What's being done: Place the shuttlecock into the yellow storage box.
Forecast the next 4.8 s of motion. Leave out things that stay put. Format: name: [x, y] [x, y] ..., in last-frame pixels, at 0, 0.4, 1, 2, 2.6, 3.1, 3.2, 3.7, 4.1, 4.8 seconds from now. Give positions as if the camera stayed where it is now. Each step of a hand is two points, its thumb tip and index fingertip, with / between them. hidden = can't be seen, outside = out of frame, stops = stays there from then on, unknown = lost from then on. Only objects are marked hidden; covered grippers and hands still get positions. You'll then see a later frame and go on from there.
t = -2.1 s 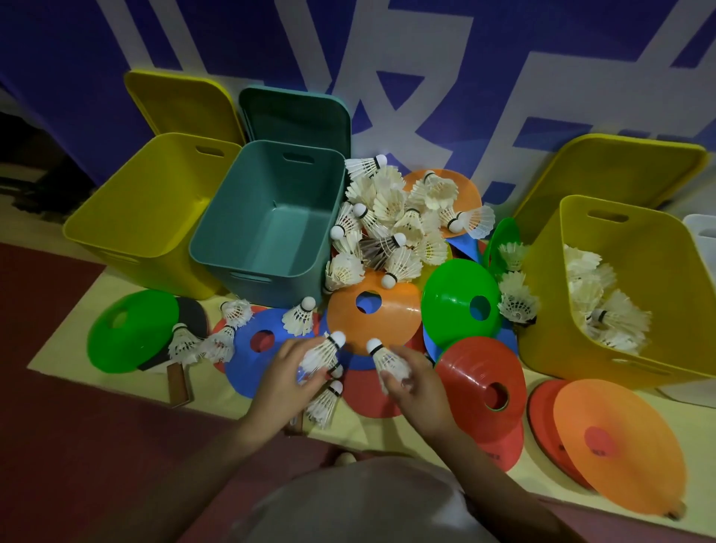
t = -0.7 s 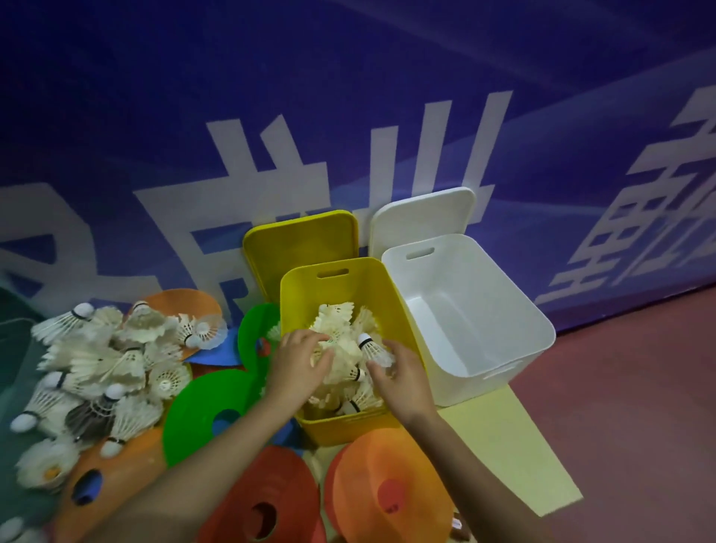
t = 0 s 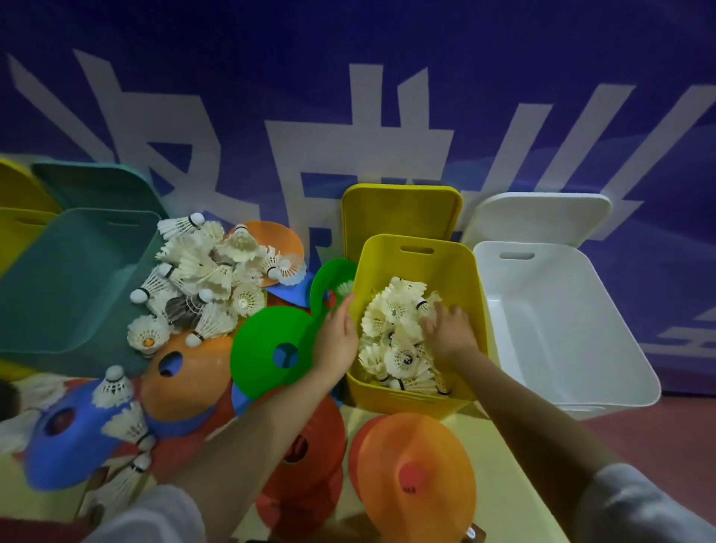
white shuttlecock: [121, 484] [121, 484] [121, 484] [130, 429] [118, 444] [149, 393] [172, 377] [376, 310] [393, 332] hidden
white shuttlecock: hidden hidden hidden [183, 464] [196, 451] [199, 446] [212, 431] [448, 344] [442, 339] [404, 290]
left hand: [349, 314]/[352, 290] [338, 325]/[350, 316] [123, 414]/[139, 406] [133, 438]/[151, 393] [118, 456]/[138, 423] [150, 406]/[154, 382] [175, 388]/[178, 366] [384, 318]/[380, 296] [392, 343]/[379, 321] [356, 296]/[356, 274]
right hand: [428, 315]/[440, 302] [390, 330]/[393, 308] [142, 481]/[153, 450] [176, 489]/[200, 467] [187, 471]/[207, 481] [188, 462]/[214, 431] [198, 445]/[226, 415] [442, 356]/[463, 336] [441, 348]/[453, 330] [409, 297]/[416, 282]

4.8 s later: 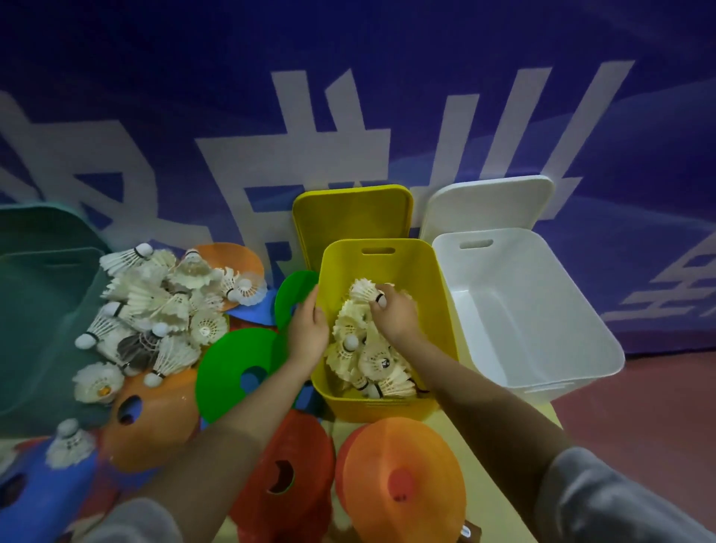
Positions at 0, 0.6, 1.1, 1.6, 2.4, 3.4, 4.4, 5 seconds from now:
white shuttlecock: [367, 293] [354, 306] hidden hidden hidden hidden hidden hidden
white shuttlecock: outside outside outside outside outside [90, 405] [369, 369] hidden
white shuttlecock: [69, 444] [69, 444] [69, 444] [69, 444] [66, 459] [221, 379] [408, 338] [406, 320]
left hand: [319, 307]/[316, 284] [317, 307]/[316, 286] [168, 403]/[174, 376] outside outside [95, 414]/[105, 389] [371, 367]/[377, 355] [328, 320]/[326, 295]
right hand: [373, 300]/[378, 284] [367, 314]/[368, 296] [227, 374]/[227, 362] [42, 460]/[75, 429] [42, 453]/[61, 442] [192, 394]/[205, 378] [410, 350]/[417, 332] [413, 322]/[419, 309]

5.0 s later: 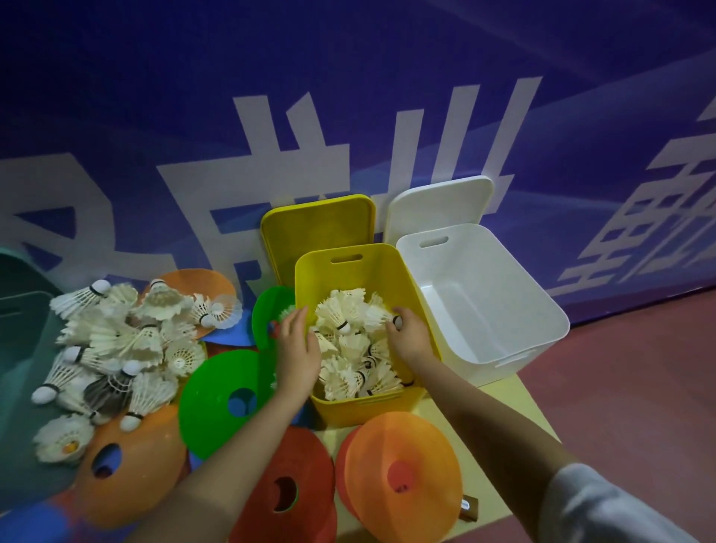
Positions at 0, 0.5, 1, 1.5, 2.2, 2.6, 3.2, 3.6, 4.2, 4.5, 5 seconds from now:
white shuttlecock: outside outside outside outside outside outside outside [130, 478] [339, 312] [343, 336] hidden
white shuttlecock: outside outside outside outside outside outside [23, 531] [229, 483] [406, 325] [402, 319] [393, 326]
left hand: [311, 328]/[305, 306] [300, 332]/[303, 311] [130, 442]/[148, 419] outside outside outside outside [129, 473]/[140, 443] [341, 307]/[340, 288] [345, 338]/[342, 322] [339, 319]/[339, 301]
right hand: [391, 319]/[394, 306] [379, 320]/[390, 302] [167, 441]/[164, 432] outside outside outside outside/[5, 525] [212, 494]/[221, 472] [399, 332]/[406, 315] [398, 323]/[406, 308] [390, 331]/[399, 313]

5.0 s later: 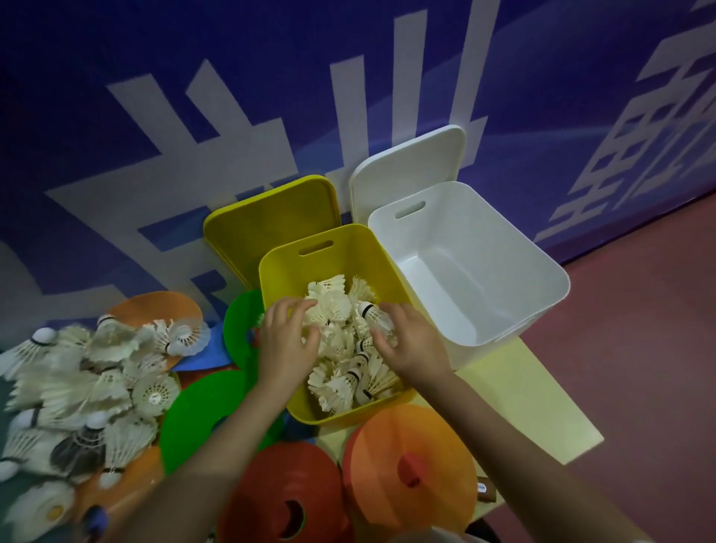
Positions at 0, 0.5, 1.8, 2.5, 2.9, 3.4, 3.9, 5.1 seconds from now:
white shuttlecock: [376, 318] [363, 332] hidden hidden hidden hidden hidden hidden
white shuttlecock: [115, 338] [115, 338] [113, 324] [136, 335] [265, 328] [326, 356] [321, 374] [321, 374]
white plastic shuttlecock: [187, 337] [187, 337] [186, 332] [257, 313] [383, 317] [386, 321] [356, 276] [354, 282]
left hand: [314, 323]/[311, 302] [268, 333]/[261, 310] [128, 316]/[106, 301] [152, 334]/[134, 297] [282, 331]/[270, 292] [337, 353]/[339, 342] [277, 316]/[267, 290] [141, 481]/[155, 457]
right hand: [372, 327]/[381, 303] [356, 348]/[361, 321] [165, 339]/[195, 305] [247, 318]/[262, 295] [373, 323]/[390, 302] [380, 327]/[392, 304] [348, 279]/[355, 266] [191, 500]/[200, 479]

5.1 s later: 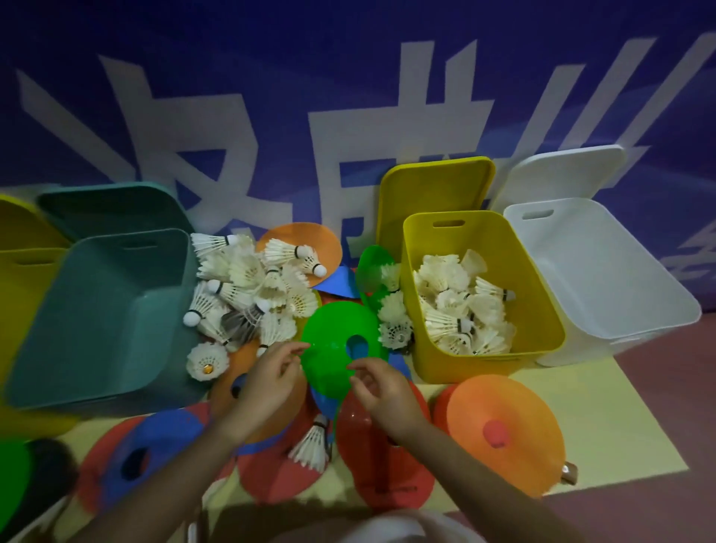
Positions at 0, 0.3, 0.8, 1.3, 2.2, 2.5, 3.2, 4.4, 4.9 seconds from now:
white shuttlecock: [311, 446] [308, 445] [303, 442] [316, 421] [502, 288] [520, 283] [504, 289] hidden hidden
white shuttlecock: [274, 331] [274, 331] [274, 331] [278, 329] [423, 268] [455, 249] [432, 260] hidden hidden
left hand: [296, 359]/[310, 344] [248, 367]/[260, 349] [256, 347]/[259, 324] [282, 352]/[280, 313] [426, 277]/[422, 242] [455, 257]/[452, 230] [431, 257]/[423, 268] [398, 264]/[392, 246] [227, 311]/[230, 295]
right hand: [350, 379]/[347, 370] [307, 432]/[318, 419] [287, 454]/[305, 417] [300, 437]/[309, 405] [500, 282]/[512, 270] [516, 284]/[528, 267] [502, 289]/[512, 267] [464, 259]/[458, 247] [339, 293]/[331, 287]

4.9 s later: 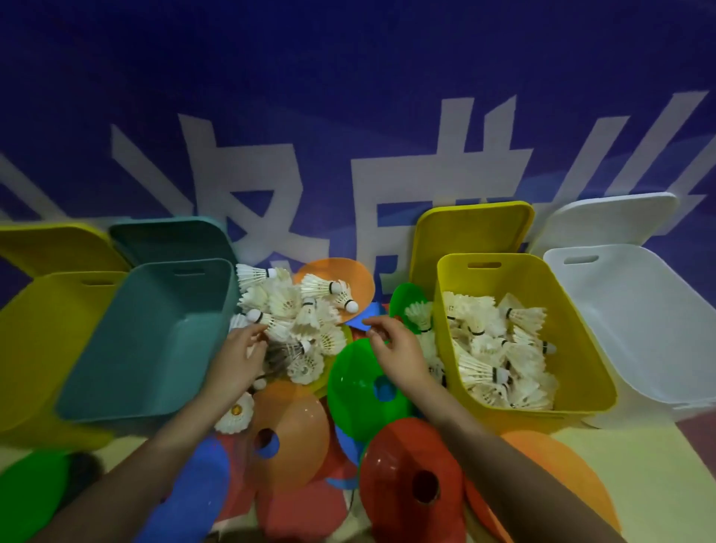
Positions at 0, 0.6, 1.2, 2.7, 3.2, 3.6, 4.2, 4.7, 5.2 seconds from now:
white shuttlecock with orange inside: [235, 413] [228, 421] [221, 428] [273, 444] [495, 352] [490, 333] [485, 342] [493, 344] hidden
white shuttlecock: hidden [305, 310] [320, 317] [357, 400] [589, 380] [630, 400] [538, 363] [537, 384] hidden
left hand: [262, 341]/[266, 326] [254, 408]/[253, 379] [228, 436]/[221, 422] [286, 428]/[287, 422] [497, 345]/[496, 336] [490, 334]/[487, 320] [477, 339]/[479, 331] [481, 332]/[482, 327] [370, 348]/[381, 338]
right hand: [371, 332]/[363, 325] [286, 312]/[317, 305] [310, 322]/[325, 309] [350, 405]/[356, 385] [582, 379]/[586, 362] [618, 401]/[621, 380] [536, 367]/[533, 347] [544, 384]/[532, 373] [478, 356]/[466, 350]

